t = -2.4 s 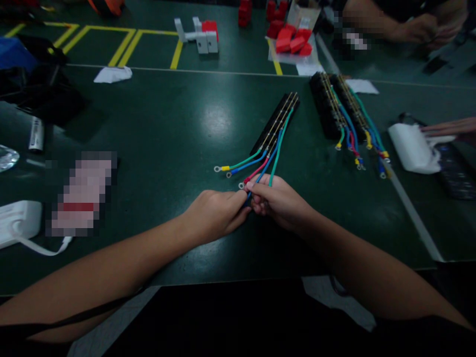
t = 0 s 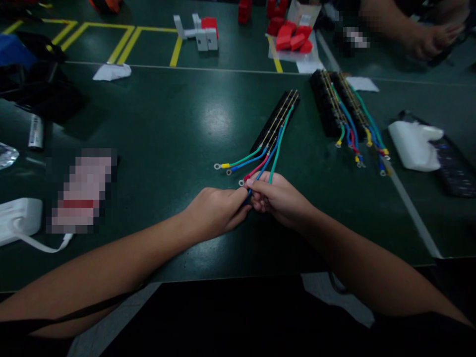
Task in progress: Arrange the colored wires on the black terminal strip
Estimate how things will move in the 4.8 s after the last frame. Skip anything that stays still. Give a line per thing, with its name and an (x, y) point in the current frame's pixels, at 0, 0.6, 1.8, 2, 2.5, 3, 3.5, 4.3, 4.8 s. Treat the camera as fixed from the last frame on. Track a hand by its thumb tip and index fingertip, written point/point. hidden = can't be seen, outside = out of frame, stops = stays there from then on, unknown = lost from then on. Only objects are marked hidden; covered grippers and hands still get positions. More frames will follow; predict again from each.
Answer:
left hand: (247, 208)/(242, 204) (246, 208)/(244, 203) (246, 207)/(244, 202) (246, 207)/(244, 202) (245, 205)/(240, 203) (244, 201)/(236, 204) (245, 203)/(238, 204) (246, 203)/(236, 213) (249, 205)/(236, 215)
right hand: (245, 182)/(254, 194) (244, 182)/(254, 194) (245, 182)/(255, 195) (244, 182)/(255, 195) (245, 182)/(254, 193) (246, 183)/(247, 186) (246, 182)/(251, 190) stops

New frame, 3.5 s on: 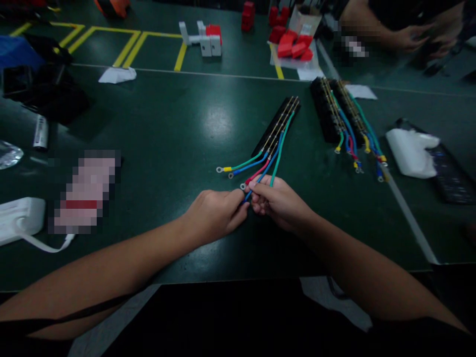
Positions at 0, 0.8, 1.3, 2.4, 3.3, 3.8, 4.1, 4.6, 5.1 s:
left hand: (246, 206)/(239, 207) (247, 206)/(237, 216) (250, 208)/(237, 218) (258, 205)/(253, 213) (257, 205)/(256, 212) (258, 205)/(253, 213) (259, 204)/(259, 213) stops
right hand: (247, 186)/(252, 193) (249, 183)/(249, 192) (247, 181)/(251, 193) (251, 178)/(251, 190) (250, 178)/(256, 198) (248, 179)/(259, 201) (246, 180)/(254, 199) (246, 180)/(250, 198) (246, 180)/(247, 196)

